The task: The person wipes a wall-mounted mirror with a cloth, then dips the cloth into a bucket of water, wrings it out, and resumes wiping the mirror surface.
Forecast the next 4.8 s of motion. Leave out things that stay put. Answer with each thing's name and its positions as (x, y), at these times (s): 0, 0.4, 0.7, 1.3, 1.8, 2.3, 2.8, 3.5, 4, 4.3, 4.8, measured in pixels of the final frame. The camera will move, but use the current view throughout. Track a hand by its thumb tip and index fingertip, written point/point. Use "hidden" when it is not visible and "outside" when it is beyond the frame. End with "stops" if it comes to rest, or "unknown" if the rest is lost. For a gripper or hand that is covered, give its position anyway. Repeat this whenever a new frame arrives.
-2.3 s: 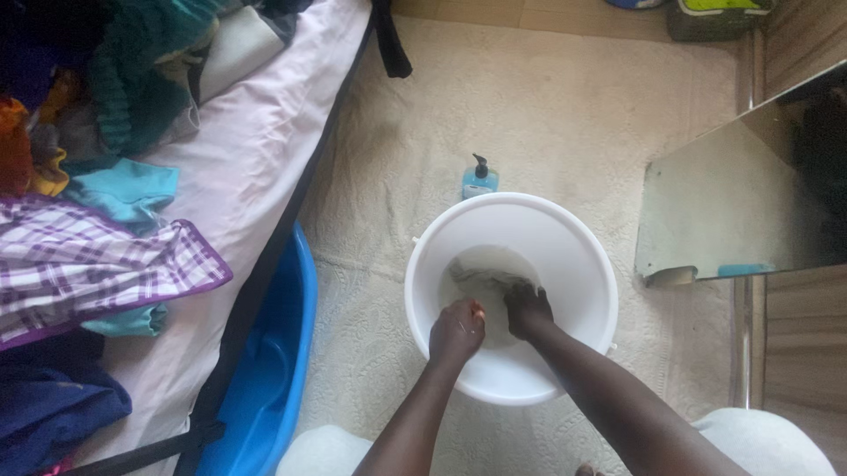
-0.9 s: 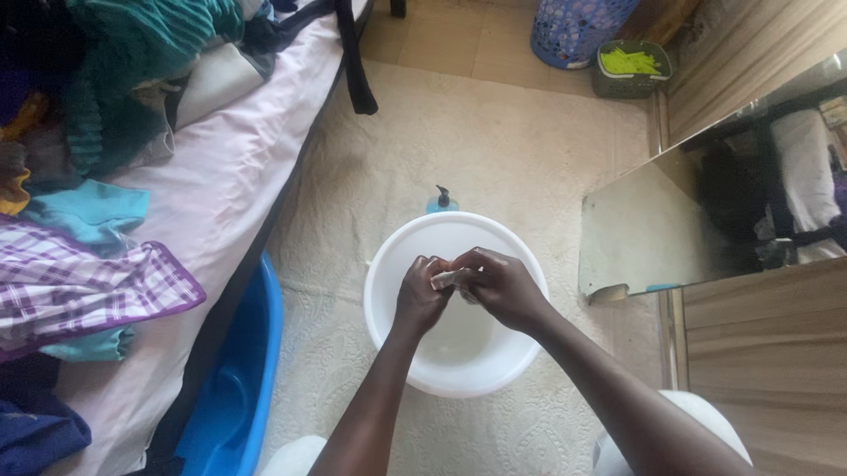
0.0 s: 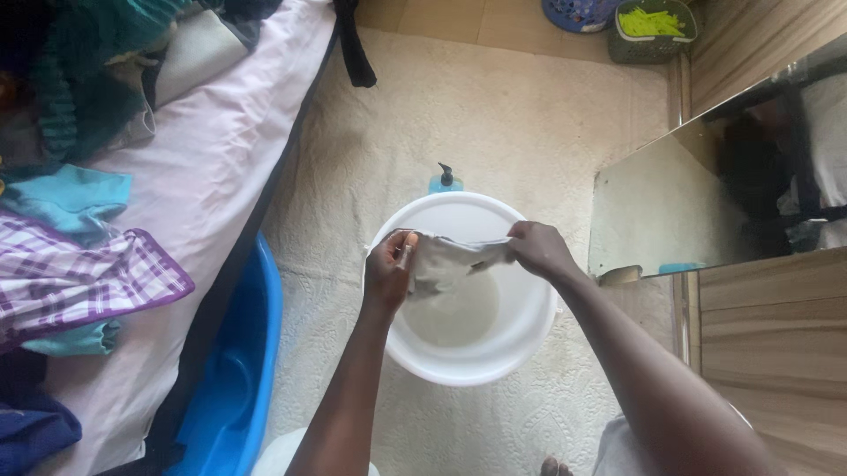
light grey cloth: (450, 259) (459, 267) (474, 247) (487, 257) (468, 273) (472, 260) (483, 249) (467, 298) (469, 287) (465, 280) (477, 280)
left hand: (415, 235)/(422, 237) (440, 254)/(446, 242) (463, 268)/(464, 238) (459, 274)/(451, 257) (468, 267)/(461, 247) (446, 258)/(437, 243) (445, 295)/(469, 261) (470, 298)/(482, 272) (467, 295)/(470, 270) (460, 294)/(469, 263) (466, 285)/(486, 259)
right hand: (510, 247)/(509, 246) (474, 245)/(472, 242) (470, 244)/(480, 231) (512, 242)/(509, 233) (460, 312)/(452, 259) (479, 259)/(459, 265) (473, 261)/(466, 248) (465, 313)/(460, 304) (462, 304)/(462, 299) (469, 297)/(469, 274) (466, 291)/(470, 294)

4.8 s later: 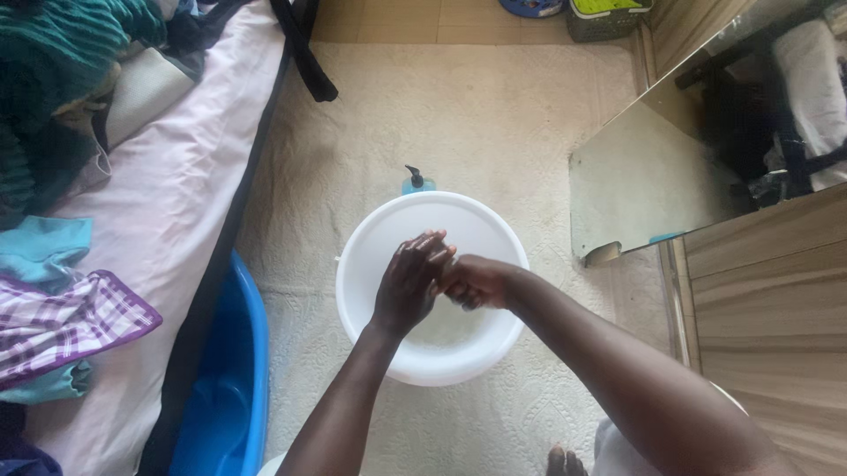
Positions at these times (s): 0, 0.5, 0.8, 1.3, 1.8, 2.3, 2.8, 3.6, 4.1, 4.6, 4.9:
light grey cloth: (447, 271) (438, 283) (439, 277) (437, 271) (434, 270) (434, 272) (432, 245) (400, 238) (414, 243) (414, 231) (417, 230)
left hand: (437, 277)/(449, 248) (442, 293)/(432, 273) (436, 281)/(430, 269) (435, 267)/(428, 266) (435, 279)/(429, 269) (443, 280)/(436, 273) (441, 261)/(436, 246) (414, 230)/(397, 214) (428, 239)/(409, 211) (413, 226)/(410, 206) (416, 230)/(410, 197)
right hand: (439, 284)/(443, 286) (433, 308)/(436, 307) (432, 291)/(434, 292) (441, 277)/(436, 267) (439, 276)/(437, 267) (440, 275)/(438, 266) (437, 251)/(443, 236) (423, 285)/(429, 245) (410, 271)/(421, 239) (416, 242)/(413, 238) (423, 229)/(421, 224)

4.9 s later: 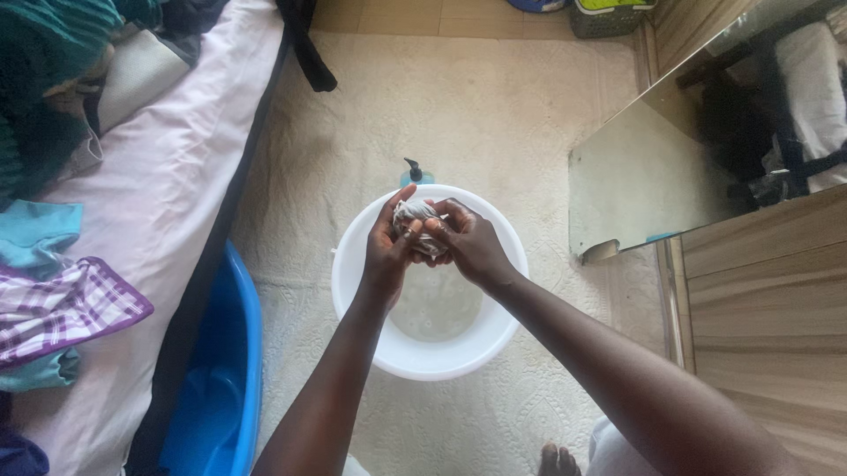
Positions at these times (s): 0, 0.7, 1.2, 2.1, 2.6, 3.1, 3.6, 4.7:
light grey cloth: (420, 222) (435, 232) (417, 217) (428, 221) (424, 217) (427, 224) (417, 227) (436, 217)
left hand: (419, 221)/(413, 187) (435, 236)/(434, 223) (369, 213)/(357, 177) (400, 209)/(423, 207) (409, 212)/(421, 207) (400, 206)/(412, 207) (411, 212)/(419, 211) (402, 216)/(415, 207)
right hand: (426, 221)/(424, 216) (450, 207)/(444, 211) (429, 221)/(431, 223) (429, 234)/(424, 216) (437, 201)/(425, 208) (444, 211)/(441, 197) (421, 217)/(442, 203) (465, 183)/(446, 178)

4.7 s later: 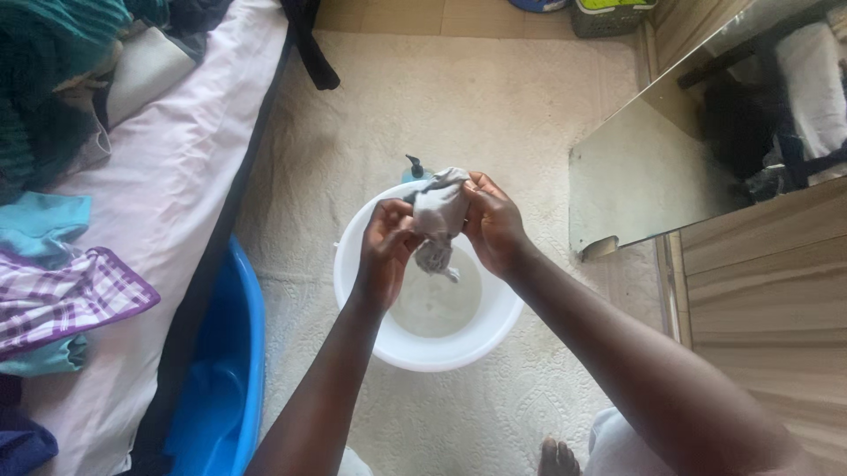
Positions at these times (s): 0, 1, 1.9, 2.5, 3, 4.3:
light grey cloth: (439, 217) (403, 220) (424, 229) (424, 204) (417, 226) (413, 234)
left hand: (405, 216)/(418, 207) (400, 203)/(413, 206) (386, 209)/(410, 195) (371, 194)/(383, 199) (353, 195)/(366, 209) (349, 188)/(374, 201)
right hand: (469, 183)/(450, 178) (413, 237)/(420, 223) (464, 184)/(434, 186) (485, 178)/(486, 163) (457, 221)/(450, 186) (467, 191)/(466, 197)

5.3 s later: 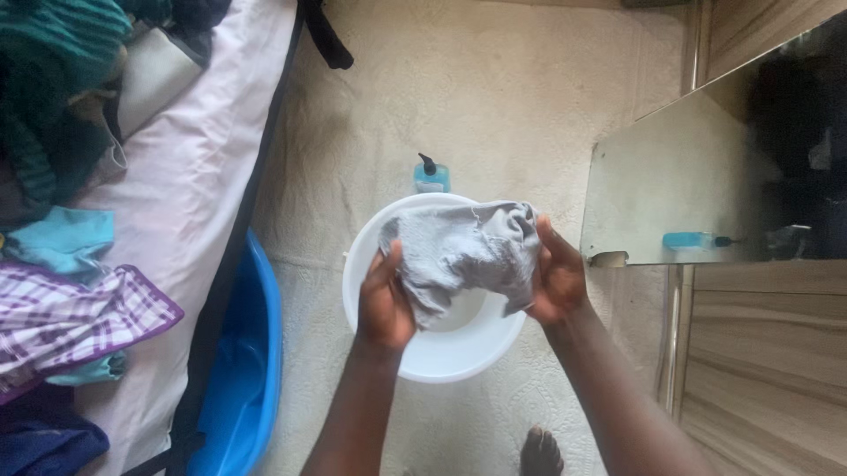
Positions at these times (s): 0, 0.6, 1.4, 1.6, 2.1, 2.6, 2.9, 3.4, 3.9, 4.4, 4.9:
light grey cloth: (461, 254) (506, 217) (766, 165) (844, 143) outside outside outside outside outside outside outside
left hand: (391, 241)/(411, 220) (408, 237)/(422, 218) (567, 168)/(600, 151) (679, 158)/(672, 128) (767, 137)/(775, 106) outside outside outside outside outside outside
right hand: (543, 221)/(507, 221) (646, 171)/(569, 167) outside outside outside outside outside outside unknown

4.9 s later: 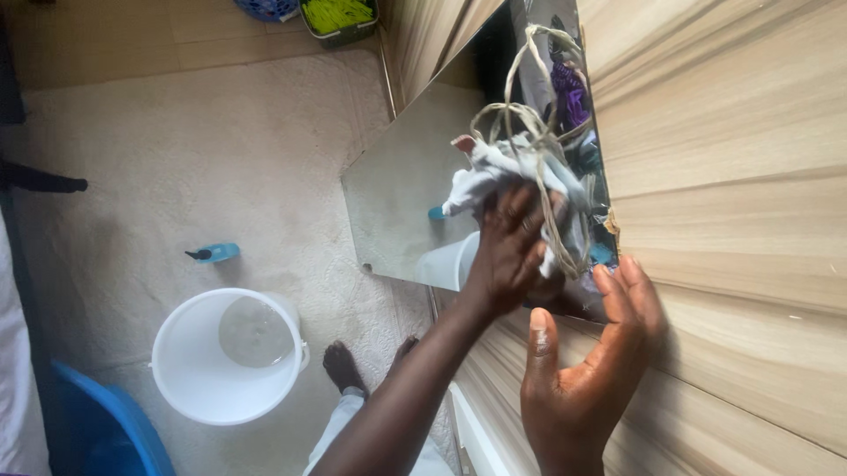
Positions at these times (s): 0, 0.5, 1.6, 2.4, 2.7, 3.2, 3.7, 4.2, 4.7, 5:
light grey cloth: (510, 188) (549, 183) (543, 76) (492, 112) (477, 156) (493, 168) (472, 72) (455, 112) (460, 186) (478, 225)
left hand: (545, 243)/(552, 194) (605, 273)/(604, 203) (602, 136)/(576, 62) (530, 155)/(512, 101) (517, 199)/(502, 153) (546, 221)/(527, 158) (519, 96)/(492, 44) (492, 134)/(464, 93) (504, 228)/(477, 184) (520, 275)/(494, 225)
right hand: (540, 314)/(603, 275) (535, 305)/(617, 267) (532, 301)/(613, 260) (532, 299)/(604, 254) (534, 300)/(605, 257) (526, 301)/(594, 257) (526, 294)/(587, 252) (521, 296)/(587, 248) (522, 294)/(582, 249) (525, 289)/(585, 247)

